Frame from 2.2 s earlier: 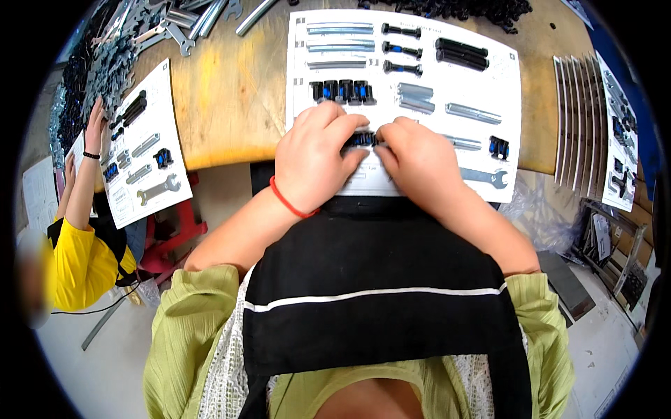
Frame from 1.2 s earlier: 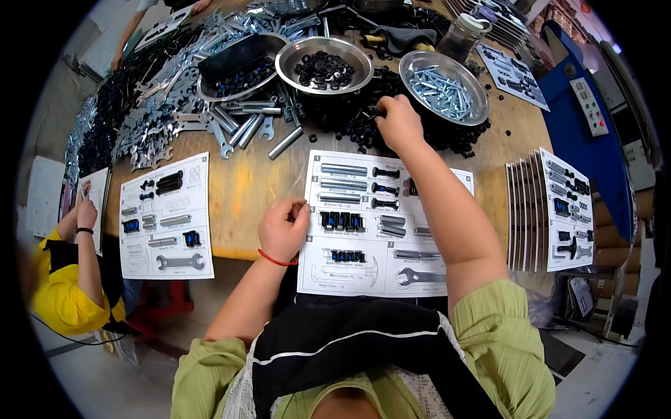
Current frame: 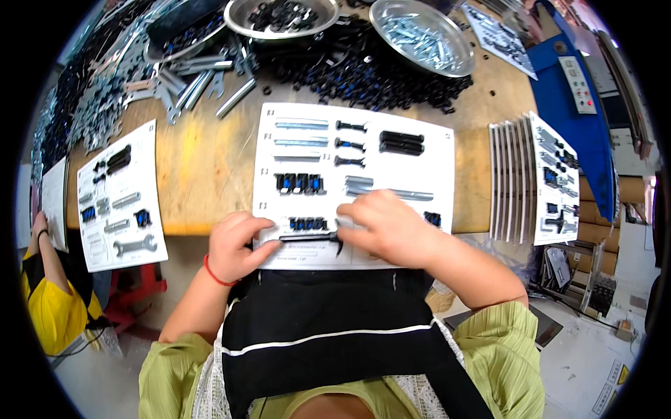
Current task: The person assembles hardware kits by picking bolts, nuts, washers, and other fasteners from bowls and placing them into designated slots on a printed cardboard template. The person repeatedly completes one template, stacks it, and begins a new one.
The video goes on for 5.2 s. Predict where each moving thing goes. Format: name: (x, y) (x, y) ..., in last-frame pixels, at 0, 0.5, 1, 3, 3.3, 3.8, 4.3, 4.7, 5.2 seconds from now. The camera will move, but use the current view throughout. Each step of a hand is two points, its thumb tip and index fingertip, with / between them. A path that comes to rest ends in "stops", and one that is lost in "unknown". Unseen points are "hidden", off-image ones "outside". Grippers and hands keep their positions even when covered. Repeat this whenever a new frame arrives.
left hand: (272, 238)/(268, 225) (252, 189)/(250, 187) (260, 188)/(257, 188) (405, 110)/(396, 97) (411, 122)/(406, 112) (418, 128)/(412, 110) (415, 127)/(420, 109) (414, 124)/(415, 108) (421, 129)/(414, 112)
right hand: (361, 233)/(354, 226) (421, 34)/(421, 31) (343, 178)/(335, 167) (426, 98)/(428, 77) (431, 125)/(431, 113) (441, 134)/(442, 123) (442, 126)/(442, 123) (443, 127)/(441, 121) (452, 140)/(453, 130)

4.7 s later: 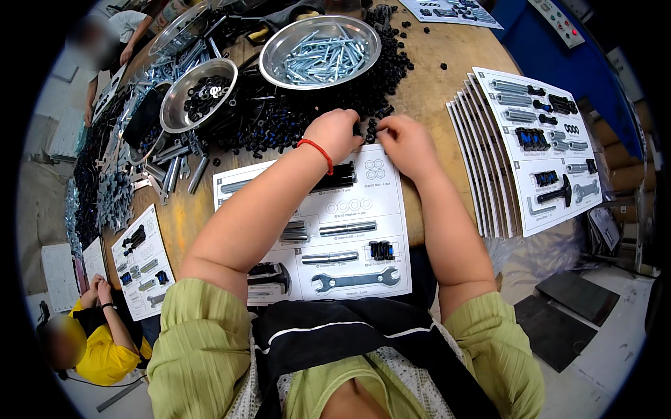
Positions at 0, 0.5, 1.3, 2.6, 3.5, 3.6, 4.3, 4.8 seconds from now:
bunch of black nuts: (368, 131) (360, 133) (373, 167) stops
bunch of black washers: hidden hidden hidden (212, 88) (356, 205) stops
left hand: (356, 141)/(353, 124) (358, 145)/(349, 129) (365, 174)/(366, 159) (208, 82)/(207, 79) (340, 212)/(334, 207) (336, 213)/(332, 203) (353, 248)/(347, 211) (355, 245)/(345, 205)
right hand: (382, 132)/(382, 125) (404, 140)/(405, 128) (382, 179)/(380, 163) (402, 156)/(404, 158) (367, 206)/(367, 199) (374, 204)/(372, 194) (366, 220)/(362, 201) (363, 224)/(361, 206)

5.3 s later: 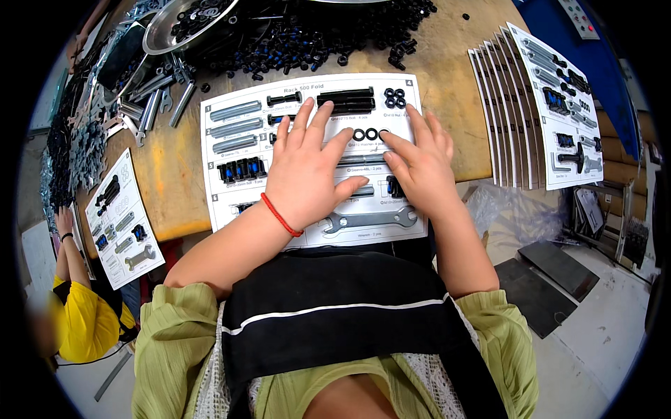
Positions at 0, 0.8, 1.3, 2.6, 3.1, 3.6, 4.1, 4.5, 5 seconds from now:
white printed hardware template card: (313, 159) (313, 159) (313, 159) (313, 164) (493, 125) (572, 125) (565, 122) (578, 127) (578, 127)
black T-handle pin: (275, 221) (275, 221) (275, 221) (275, 221) (275, 221) (275, 221) (275, 221) (275, 221) (577, 151)
bunch of black washers: (366, 134) (356, 136) (607, 99) stops
left hand: (357, 180)/(351, 131) (302, 170)/(293, 127) (196, 161)/(177, 145) (168, 155)/(192, 142) (295, 48)/(338, 36) (530, 75)/(531, 74) (528, 81)/(525, 85) (479, 77)/(465, 83) (354, 75)/(351, 78)
right hand: (391, 156)/(388, 136) (381, 145)/(383, 145) (476, 212)/(476, 201) (493, 162)/(490, 128) (600, 155)/(595, 132) (627, 140)/(623, 135) (616, 129)/(597, 126) (595, 151)/(594, 140) (578, 168)/(579, 154)

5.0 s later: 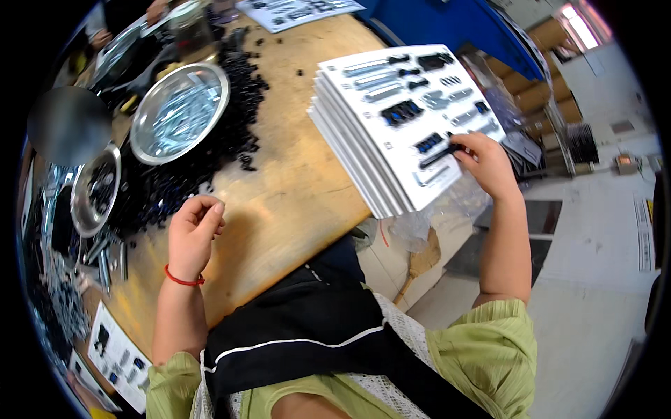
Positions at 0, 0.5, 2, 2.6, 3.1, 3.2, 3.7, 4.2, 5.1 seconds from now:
white printed hardware template card: (120, 358) (120, 358) (149, 324) (193, 301) (235, 268) (240, 259) stops
black T-handle pin: (441, 156) (462, 176) stops
flat silver wrench: hidden (109, 268) (109, 268) (109, 268) (109, 268) (109, 268) (120, 265) (101, 293) (85, 270)
left hand: (221, 206)/(222, 206) (112, 316)/(108, 315) (126, 377)/(131, 376) (148, 349)/(154, 348) (189, 302)/(190, 307) (192, 295)/(193, 300) (123, 272)/(118, 265) (109, 304)/(104, 301) (129, 257)/(122, 254)
right hand: (462, 158)/(458, 144) (510, 159)/(518, 131) (270, 277)/(248, 254) (255, 281)/(243, 252) (332, 212)/(337, 188) (342, 202)/(346, 180) (362, 175)/(362, 170) (364, 179)/(365, 175) (352, 186)/(351, 181)

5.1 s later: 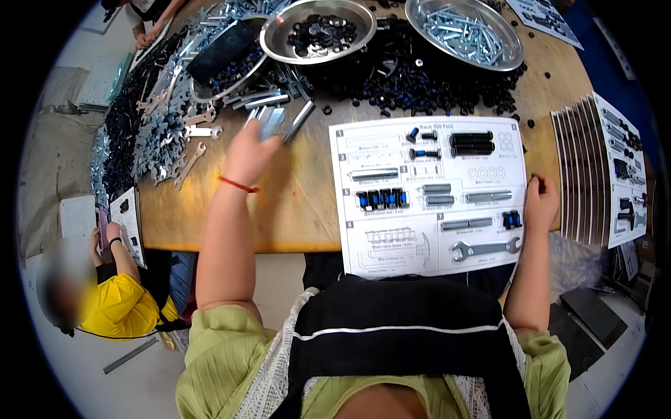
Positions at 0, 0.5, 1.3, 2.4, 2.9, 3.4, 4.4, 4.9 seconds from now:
pair of silver metal sleeves: (269, 123) (372, 148) stops
black bolt with nut: hidden hidden hidden hidden hidden (372, 80) (434, 168) (427, 169)
left hand: (277, 136)/(265, 131) (367, 161)/(357, 145) (368, 143)/(369, 127) (341, 93)/(336, 85) (255, 66)/(257, 57) (355, 86)/(359, 70) (420, 173)/(417, 166) (392, 130)/(392, 121)
right hand: (535, 179)/(534, 174) (533, 178)/(533, 174) (535, 176)/(534, 172) (488, 157)/(489, 142) (523, 198)/(525, 188) (480, 150)/(475, 133) (442, 174)/(443, 168) (447, 145)/(443, 134)

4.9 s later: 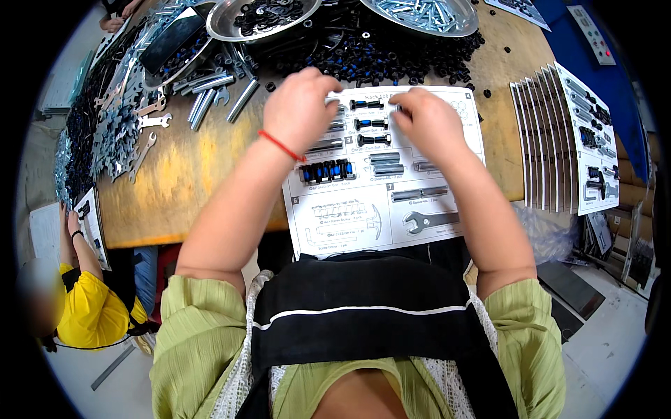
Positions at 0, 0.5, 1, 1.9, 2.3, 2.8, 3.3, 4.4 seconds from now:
few small black-and-blue screws: hidden hidden (403, 82) (337, 204) (344, 204) (341, 210) stops
left hand: (336, 102)/(337, 94) (337, 76)/(336, 70) (358, 79)/(358, 78) (319, 206)/(318, 202) (335, 220)/(332, 197) (315, 214)/(306, 183) (342, 84)/(332, 76) (345, 80)/(340, 76)
right hand: (395, 115)/(391, 105) (407, 78)/(407, 71) (401, 87)/(400, 78) (343, 213)/(340, 203) (353, 214)/(340, 197) (354, 205)/(346, 173) (359, 81)/(356, 77) (377, 80)/(377, 72)

